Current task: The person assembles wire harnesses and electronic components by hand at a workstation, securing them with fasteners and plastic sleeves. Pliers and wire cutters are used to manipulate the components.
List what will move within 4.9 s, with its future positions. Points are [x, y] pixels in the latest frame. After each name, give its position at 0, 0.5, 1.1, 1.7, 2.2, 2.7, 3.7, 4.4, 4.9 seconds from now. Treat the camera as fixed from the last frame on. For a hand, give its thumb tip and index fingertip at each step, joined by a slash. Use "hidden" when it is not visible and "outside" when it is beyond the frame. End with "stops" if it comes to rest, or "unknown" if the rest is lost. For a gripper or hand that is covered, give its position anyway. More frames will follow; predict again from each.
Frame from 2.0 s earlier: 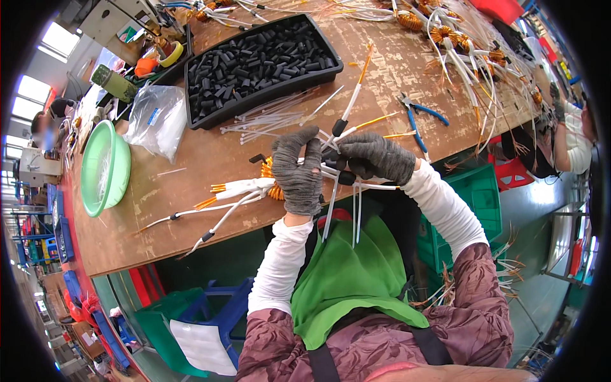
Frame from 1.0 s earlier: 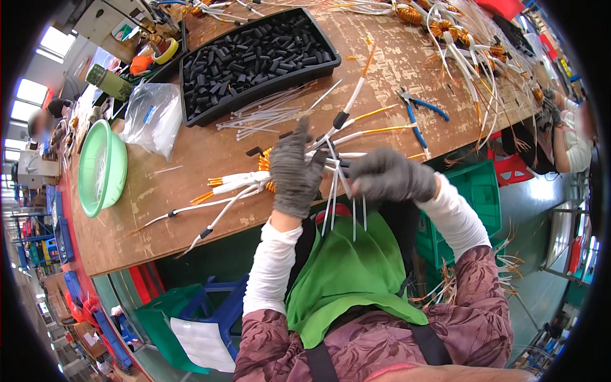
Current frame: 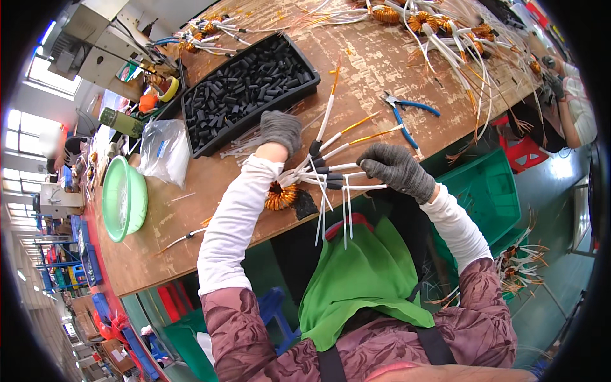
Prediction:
copper toroid coil with white leads and black sleeves: [280, 193] [280, 198] [280, 198] [286, 191] [267, 195] [268, 193] stops
white cable tie: hidden [263, 123] [233, 152] [305, 136] [315, 145] [318, 146] [330, 173] [334, 163] [314, 167]
left hand: [293, 134]/[289, 130] [280, 164]/[288, 152] [257, 144]/[265, 138] [290, 150]/[296, 139] [304, 145]/[302, 135] [309, 145]/[308, 138] [329, 157]/[326, 139] [329, 157]/[325, 152] [324, 163]/[324, 151]
right hand: [367, 166]/[364, 164] [306, 171]/[295, 183] [347, 148]/[342, 141] [328, 136]/[332, 145] [336, 144]/[328, 149] [339, 145]/[328, 149] [342, 208]/[342, 203] [350, 178]/[344, 185] [314, 209]/[316, 202]

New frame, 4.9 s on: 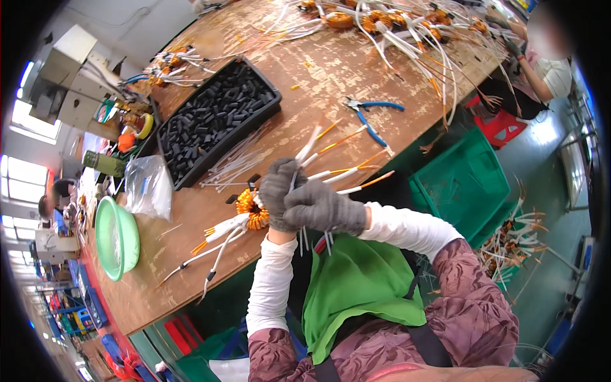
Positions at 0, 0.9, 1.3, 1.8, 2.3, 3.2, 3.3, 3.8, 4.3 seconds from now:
copper toroid coil with white leads and black sleeves: [253, 208] [266, 197] [256, 207] [253, 197] [255, 196] [256, 192] stops
blue-handled wire cutters: [367, 112] [383, 102] [410, 106] [378, 139] [345, 150] [347, 158] [348, 160] [347, 161] [343, 154]
left hand: [303, 176]/[301, 165] [324, 204]/[330, 173] [325, 206]/[331, 188] [304, 160]/[309, 168] [302, 153]/[309, 162] [297, 145]/[306, 156] [297, 146]/[305, 156] [295, 145]/[305, 156] [283, 141]/[299, 152]
right hand: [298, 222]/[299, 215] [397, 117]/[394, 94] [411, 114]/[407, 111] [397, 154]/[395, 122] [374, 150]/[350, 124] [373, 158]/[347, 133] [373, 160]/[347, 135] [375, 161]/[349, 137] [368, 159]/[348, 138]

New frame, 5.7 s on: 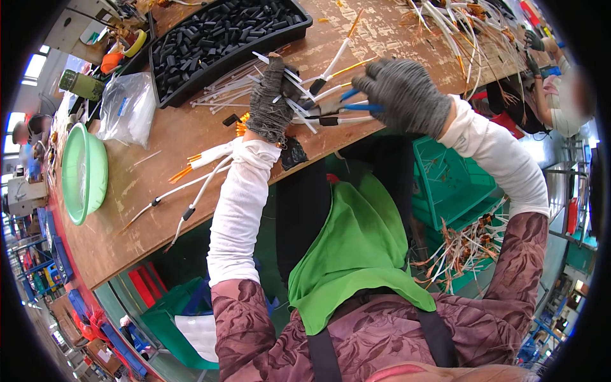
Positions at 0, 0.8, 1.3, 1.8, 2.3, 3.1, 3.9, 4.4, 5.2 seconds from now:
copper toroid coil with white leads and black sleeves: [246, 126] [245, 130] [244, 129] [267, 123] [267, 134] [234, 131] [481, 11] [479, 17] [475, 18]
blue-handled wire cutters: [349, 101] [341, 91] [351, 67] [387, 68] [423, 67] [429, 66] stops
left hand: [283, 61]/[298, 74] [277, 59]/[289, 75] [276, 57]/[293, 75] [286, 79]/[299, 97] [59, 189]/[61, 189] [205, 172]/[188, 151] [346, 144]/[355, 121] [337, 142]/[328, 124] [342, 141]/[331, 123]
right hand: [378, 104]/[362, 80] [370, 91]/[360, 72] [379, 69]/[358, 38] [410, 71]/[396, 52] [426, 59]/[431, 55] [339, 137]/[340, 127] [505, 4]/[504, 7] [508, 23]/[508, 19] [471, 17]/[483, 15]

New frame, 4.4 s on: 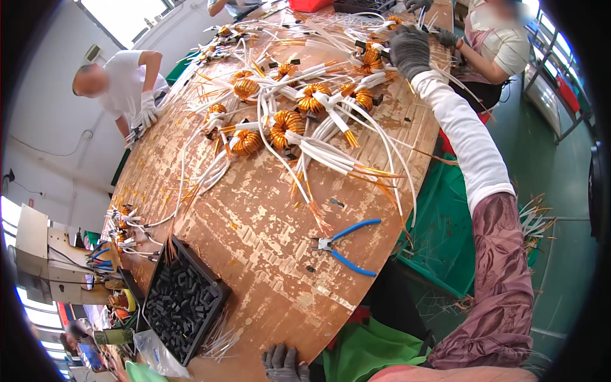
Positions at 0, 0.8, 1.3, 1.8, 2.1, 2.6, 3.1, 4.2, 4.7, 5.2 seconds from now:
copper toroid coil with long white leads: hidden hidden outside hidden hidden outside outside outside [261, 378] outside
left hand: [306, 360]/[294, 348] [309, 358]/[295, 347] [309, 351]/[296, 341] outside unknown
right hand: [399, 41]/[395, 35] [364, 72]/[371, 52] outside unknown

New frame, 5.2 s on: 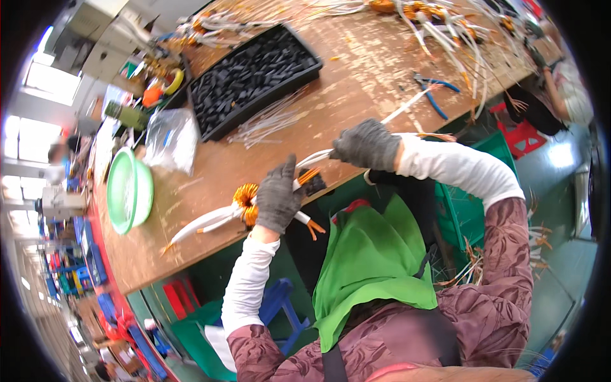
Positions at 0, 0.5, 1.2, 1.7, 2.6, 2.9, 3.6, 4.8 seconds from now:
copper toroid coil with long white leads: [250, 204] [222, 202] [223, 204] [220, 203] [219, 209] [222, 210] [218, 210] [225, 206]
left hand: [306, 187]/[294, 156] [254, 196]/[258, 187] [251, 193]/[250, 188] [257, 196]/[259, 188] [263, 202]/[263, 192] [268, 203]/[268, 189] [274, 202]/[263, 179] [354, 126]/[352, 114]
right hand: [340, 156]/[349, 149] [317, 163]/[323, 155] [360, 161]/[361, 124] [340, 160]/[347, 149] [329, 56]/[336, 52] [274, 87]/[259, 79] [292, 19]/[289, 25] [459, 142]/[452, 148]

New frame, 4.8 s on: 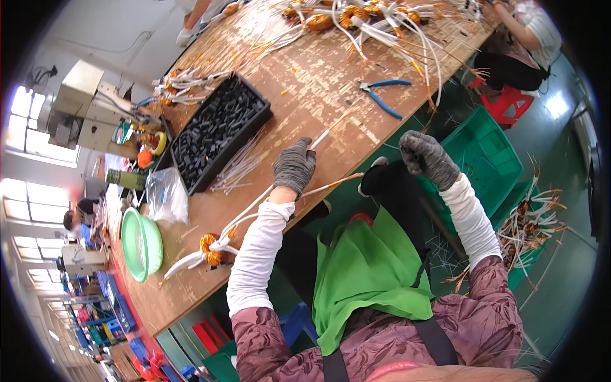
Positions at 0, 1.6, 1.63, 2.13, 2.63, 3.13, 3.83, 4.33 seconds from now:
black plastic sleeve: hidden hidden hidden hidden [404, 101] [391, 101] [380, 110] [378, 105]
left hand: [312, 152]/[308, 141] [386, 108]/[384, 111] [386, 109]/[383, 110] [389, 106]/[384, 103] [373, 113]/[372, 114] [373, 114]/[372, 113] [379, 114]/[378, 117] [373, 116]/[375, 113]
right hand: [413, 139]/[408, 146] [398, 103]/[380, 94] [400, 102]/[383, 94] [428, 91]/[424, 79] [413, 97]/[404, 104] [401, 91]/[392, 101] [388, 101]/[381, 103] [392, 103]/[380, 100]

